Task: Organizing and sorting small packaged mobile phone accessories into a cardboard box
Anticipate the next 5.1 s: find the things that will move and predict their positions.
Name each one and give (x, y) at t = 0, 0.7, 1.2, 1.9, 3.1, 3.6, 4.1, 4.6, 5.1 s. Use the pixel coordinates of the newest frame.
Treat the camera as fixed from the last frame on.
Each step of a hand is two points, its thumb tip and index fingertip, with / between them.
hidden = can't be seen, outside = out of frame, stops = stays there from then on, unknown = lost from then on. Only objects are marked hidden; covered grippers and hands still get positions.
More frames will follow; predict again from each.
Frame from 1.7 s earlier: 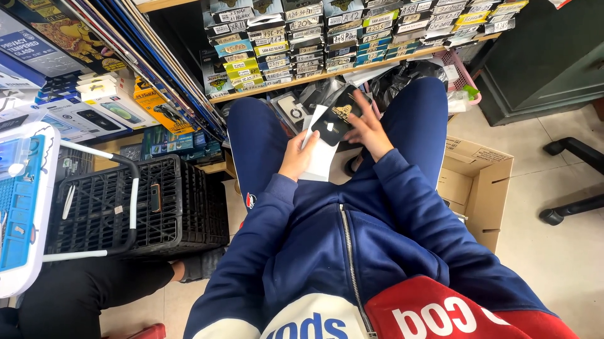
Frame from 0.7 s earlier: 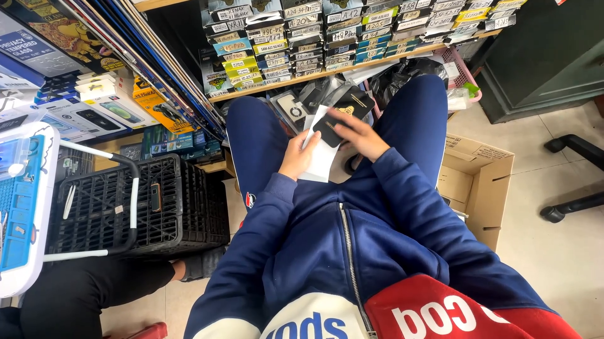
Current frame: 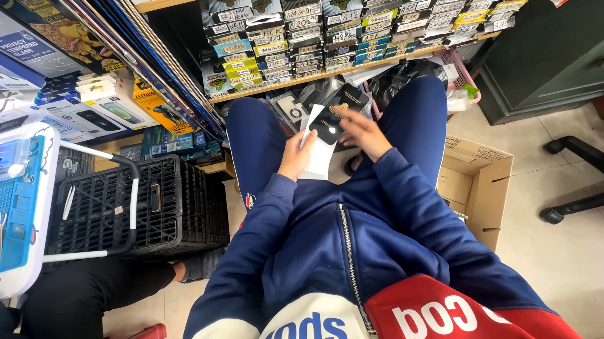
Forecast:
black screen protector with gold logo: (339, 113) (345, 115) (368, 98) (347, 107) hidden hidden hidden hidden hidden
white paper sleeve: (317, 151) (327, 157) (323, 153) (327, 155) (328, 151) (350, 127) (342, 132) (335, 121) (334, 130)
white paper sleeve: hidden hidden (308, 130) (312, 126) hidden (326, 153) (326, 163) stops
left hand: (318, 131)/(321, 135) (319, 129)/(326, 136) (322, 134)/(322, 142) (323, 135)/(325, 137) (324, 134)/(326, 135) (331, 134)/(337, 133) (333, 142)/(339, 139) (315, 138)/(311, 151) (268, 129)/(268, 141)
right hand: (340, 121)/(337, 108) (352, 112)/(351, 115) (380, 102)/(376, 109) (356, 112)/(354, 111) (335, 130)/(336, 124) (355, 94)/(362, 74) (358, 212)/(370, 224) (128, 188)/(61, 176) (122, 218)/(56, 225)

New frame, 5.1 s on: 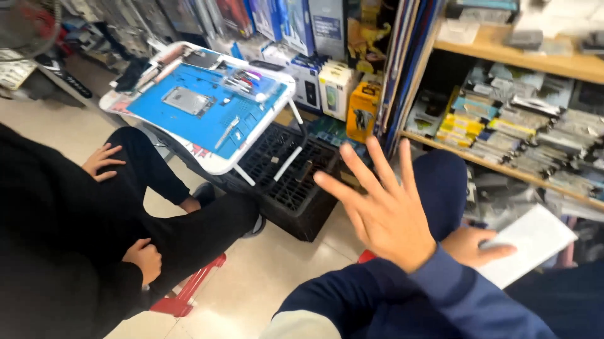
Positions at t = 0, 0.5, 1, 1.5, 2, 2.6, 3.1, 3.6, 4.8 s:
white paper sleeve: (524, 245) (519, 238) (521, 220) (512, 267) outside outside hidden hidden hidden
white paper sleeve: (480, 265) (477, 264) (476, 262) (475, 260) (491, 255) (494, 254) (492, 239) (490, 246) (496, 241)
left hand: (448, 192)/(436, 200) (457, 199)/(447, 206) (484, 212)/(474, 220) (506, 262)/(506, 261) (504, 249)/(510, 258) (500, 246)/(516, 243) (497, 234)/(494, 220) (500, 241)/(492, 235) (494, 232)/(477, 240)
right hand: (342, 193)/(317, 171) (360, 274)/(363, 252) (415, 156)/(421, 118) (539, 252)/(548, 244) outside outside outside (539, 228)/(523, 228) outside/(602, 236)

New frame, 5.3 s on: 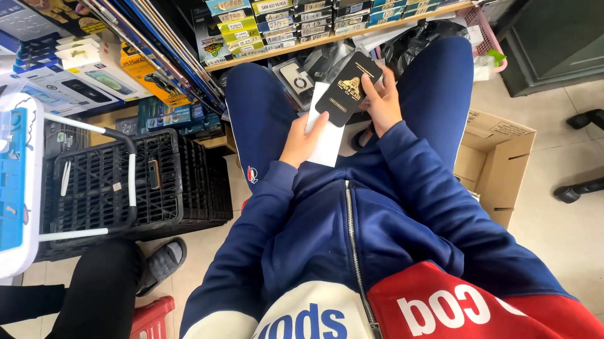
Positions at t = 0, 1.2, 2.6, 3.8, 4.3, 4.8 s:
white paper sleeve: (326, 135) (323, 136) (320, 128) (318, 130) (312, 126) (318, 131)
black screen protector with gold logo: (348, 89) (343, 94) (337, 89) (335, 89) (320, 77) (334, 86)
left hand: (330, 114)/(327, 131) (326, 113)/(324, 127) (320, 111)/(320, 124) (319, 109)/(320, 121) (308, 104)/(313, 116) (321, 109)/(322, 121)
right hand: (360, 72)/(376, 54) (352, 85)/(356, 60) (332, 105)/(324, 89) (346, 86)/(347, 66) (331, 109)/(321, 107) (331, 106)/(325, 86)

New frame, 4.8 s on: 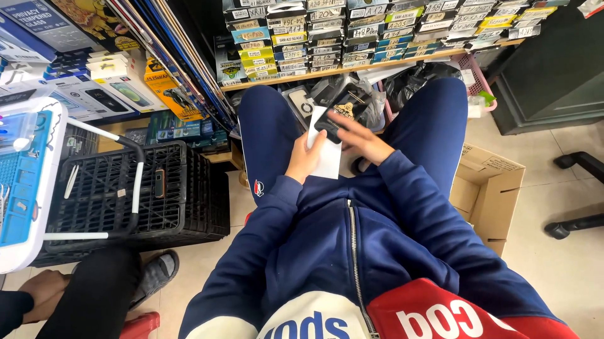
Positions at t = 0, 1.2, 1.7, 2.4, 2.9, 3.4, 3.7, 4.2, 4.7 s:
black screen protector with gold logo: (343, 111) (334, 101) (333, 101) (338, 104) (340, 110) (343, 113) (342, 112) (341, 114) (353, 117)
left hand: (329, 130)/(330, 141) (320, 123)/(323, 133) (317, 127)/(318, 131) (325, 125)/(327, 133) (325, 128)/(325, 136) (325, 132)/(324, 142) (323, 132)/(324, 139) (325, 134)/(326, 142) (336, 141)/(334, 151)
right hand: (339, 128)/(334, 110) (387, 102)/(378, 112) (361, 148)/(372, 163) (383, 104)/(402, 76) (389, 100)/(411, 71) (390, 104)/(420, 78) (385, 106)/(417, 78) (386, 107)/(416, 81) (354, 113)/(353, 120)

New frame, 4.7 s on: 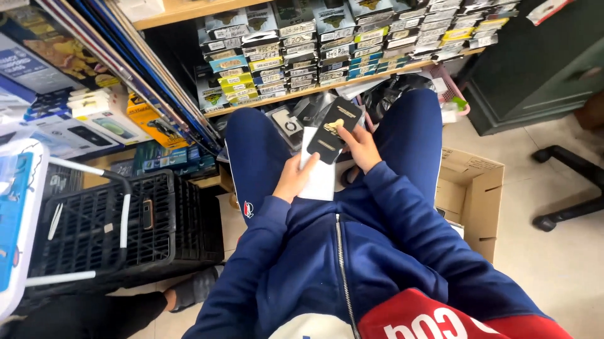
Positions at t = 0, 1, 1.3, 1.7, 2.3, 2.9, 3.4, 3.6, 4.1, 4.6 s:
white paper sleeve: (318, 171) (317, 170) (319, 169) (321, 167) (319, 156) (490, 132) (433, 233) (433, 232) (431, 231) hidden
black screen protector with gold logo: (334, 130) (345, 116) (342, 123) (340, 122) hidden hidden hidden hidden hidden hidden
left hand: (320, 154)/(320, 163) (316, 153)/(316, 166) (321, 154)/(321, 161) (322, 154)/(323, 157) (313, 154)/(314, 150) (320, 153)/(327, 155) stops
right hand: (335, 125)/(335, 132) (351, 119)/(350, 118) (345, 123)/(346, 130) (342, 126)/(357, 103) (332, 135)/(335, 123) (514, 142)/(525, 133) (449, 245)/(464, 242) (445, 239)/(464, 242) (444, 228)/(457, 241) (459, 207)/(472, 209)

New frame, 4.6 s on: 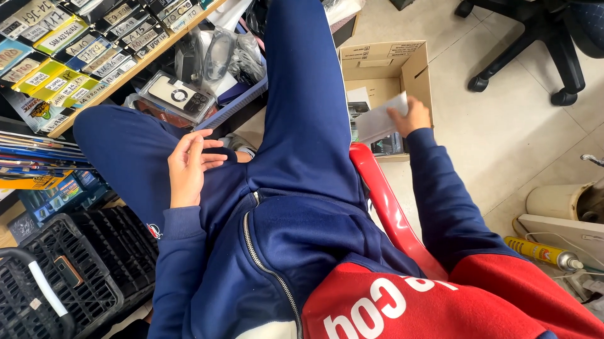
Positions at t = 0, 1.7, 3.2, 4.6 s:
stack of white sleeves: (381, 119) (187, 149) (184, 156) (168, 158)
screen protector retail box: (387, 144) hidden hidden (200, 136)
left hand: (199, 138)/(210, 132) (173, 135)/(199, 131) (163, 136)/(193, 128) (199, 141)/(160, 121)

